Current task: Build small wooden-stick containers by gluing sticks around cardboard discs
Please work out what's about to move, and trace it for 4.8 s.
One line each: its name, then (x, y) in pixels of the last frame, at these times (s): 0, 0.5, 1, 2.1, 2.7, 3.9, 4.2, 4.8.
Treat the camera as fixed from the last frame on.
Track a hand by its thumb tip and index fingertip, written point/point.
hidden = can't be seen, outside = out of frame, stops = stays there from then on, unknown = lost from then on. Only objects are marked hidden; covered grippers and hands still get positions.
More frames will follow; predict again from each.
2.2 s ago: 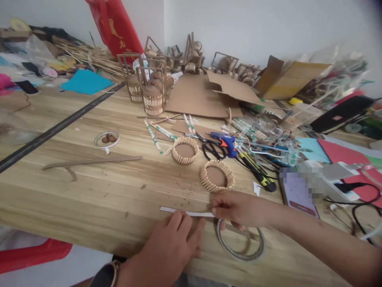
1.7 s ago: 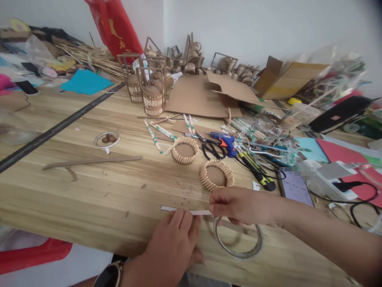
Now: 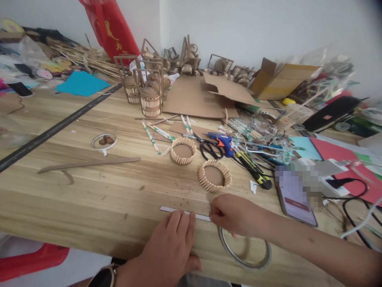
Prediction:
roll of double-sided tape: (244, 244) (237, 241) (248, 238) (270, 252) (253, 245) stops
thin cardboard strip with tape: (207, 218) (202, 219) (206, 219) (209, 220) (198, 217) (194, 219) stops
left hand: (201, 265)/(195, 216) (208, 259)/(204, 227) (206, 255)/(204, 223) (212, 265)/(208, 220) (214, 257)/(207, 222) (198, 249)/(196, 223) (188, 242)/(188, 221) (208, 240)/(211, 230)
right hand: (216, 218)/(224, 234) (210, 216)/(213, 227) (224, 221)/(234, 230) (238, 225)/(244, 232) (226, 221)/(228, 231) (223, 220)/(226, 230) (222, 219)/(226, 230) (223, 221)/(229, 235)

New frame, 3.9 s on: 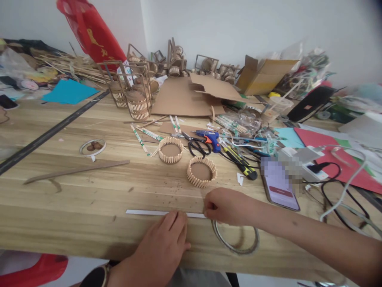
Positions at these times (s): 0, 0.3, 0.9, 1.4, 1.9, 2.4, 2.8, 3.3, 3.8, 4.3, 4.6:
roll of double-sided tape: (235, 232) (235, 233) (235, 234) (258, 237) (264, 240) (265, 243) (254, 234) (238, 220) (218, 203) (252, 197) (239, 172)
thin cardboard strip with tape: (184, 214) (183, 215) (183, 215) (182, 215) (180, 216) (180, 215) (164, 192) (158, 198) (183, 200) (162, 204) (168, 213)
left hand: (189, 243)/(187, 219) (179, 237)/(178, 218) (198, 234)/(202, 224) (199, 236)/(204, 222) (206, 239)/(208, 218) (203, 236)/(206, 218) (203, 208)/(205, 211) (201, 207)/(203, 215) (192, 198)/(197, 205) (166, 160)/(169, 169) (176, 160)/(176, 172)
right hand: (210, 212)/(214, 222) (210, 212)/(214, 222) (211, 213)/(217, 226) (233, 217)/(235, 226) (239, 215)/(238, 223) (238, 213)/(237, 220) (221, 208)/(219, 217) (215, 210)/(210, 218) (214, 213)/(206, 195) (238, 219)/(228, 218) (233, 181)/(228, 184)

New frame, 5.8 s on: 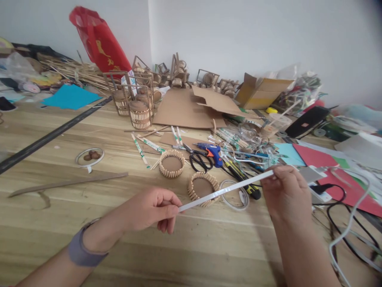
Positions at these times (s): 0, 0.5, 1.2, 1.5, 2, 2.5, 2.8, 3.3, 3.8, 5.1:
thin cardboard strip with tape: (224, 191) (207, 212) (212, 258) (203, 256) (206, 251) (202, 249) (200, 249) (183, 213) (184, 220) (202, 255)
left hand: (184, 212)/(179, 217) (184, 216)/(178, 226) (184, 207)/(176, 219) (180, 212)/(175, 222) (182, 211)/(180, 213) (183, 216)/(178, 217) (183, 217)/(178, 218) (180, 216)/(178, 216) (181, 221)/(178, 222) (181, 221)/(179, 225)
right hand: (273, 170)/(278, 175) (231, 189)/(223, 182) (180, 218)/(188, 231) (174, 210)/(184, 220) (181, 205)/(188, 218) (181, 206)/(189, 220) (180, 207)/(187, 221) (189, 212)/(182, 215) (188, 216)/(183, 222) (189, 215)/(183, 223)

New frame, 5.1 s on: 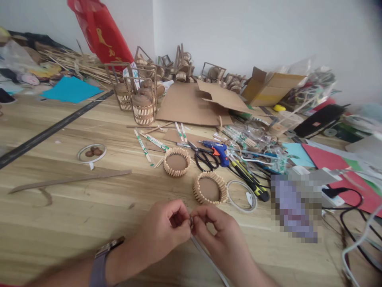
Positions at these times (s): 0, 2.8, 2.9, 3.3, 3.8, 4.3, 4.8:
thin cardboard strip with tape: (211, 261) (194, 187) (195, 188) (196, 189) (210, 209) (232, 241) hidden
left hand: (188, 224)/(185, 228) (151, 175)/(153, 170) (152, 176)/(154, 171) (156, 178)/(159, 174) (164, 179)/(164, 180) (176, 189)/(173, 186) (175, 183)/(173, 181)

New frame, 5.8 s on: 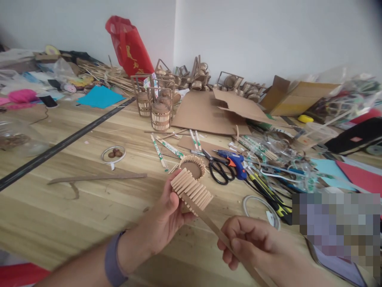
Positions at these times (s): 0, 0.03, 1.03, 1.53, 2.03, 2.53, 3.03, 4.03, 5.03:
thin cardboard strip with tape: (224, 238) (224, 238) (224, 246) (222, 247) (212, 243) (203, 235) (200, 230) (201, 227) (197, 222)
round wooden-stick container: (191, 192) (191, 192) (193, 193) (193, 194) (193, 197) (194, 202) (195, 203) (190, 194) (183, 184)
left hand: (174, 190)/(183, 172) (176, 192)/(183, 172) (183, 193)/(184, 170) (182, 189)/(185, 170) (182, 187)/(193, 177) (181, 184)/(195, 187) (181, 187)/(199, 191) (191, 203)/(181, 169) (184, 186)/(175, 163)
right hand: (222, 233)/(227, 252) (222, 234)/(227, 252) (216, 237)/(222, 250) (217, 241)/(219, 251) (211, 242)/(218, 255) (207, 235)/(210, 249) (209, 225)/(208, 236) (207, 222)/(201, 227) (211, 234)/(215, 248)

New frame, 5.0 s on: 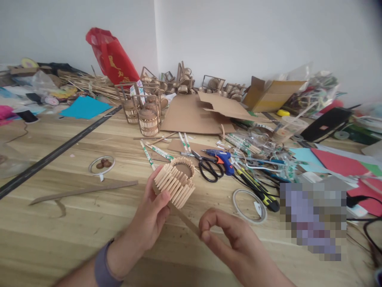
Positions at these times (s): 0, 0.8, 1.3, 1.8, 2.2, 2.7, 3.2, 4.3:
thin cardboard strip with tape: (186, 221) (189, 225) (187, 232) (181, 223) (184, 222) (190, 228) (181, 209) (180, 232)
round wooden-stick container: (174, 187) (185, 199) (186, 203) (184, 201) (187, 199) (188, 197) (171, 181) (180, 200)
left hand: (170, 188)/(164, 167) (170, 197)/(176, 175) (166, 198)/(177, 174) (163, 182)/(170, 182) (180, 208)/(177, 180) (186, 210)/(180, 178) (160, 180)/(168, 172) (151, 194)/(178, 191)
right hand: (200, 230)/(204, 243) (201, 217)/(203, 229) (199, 212)/(199, 209) (193, 219)/(194, 226) (195, 219)/(198, 228) (196, 226)/(198, 230) (206, 221)/(208, 220) (213, 217)/(212, 224)

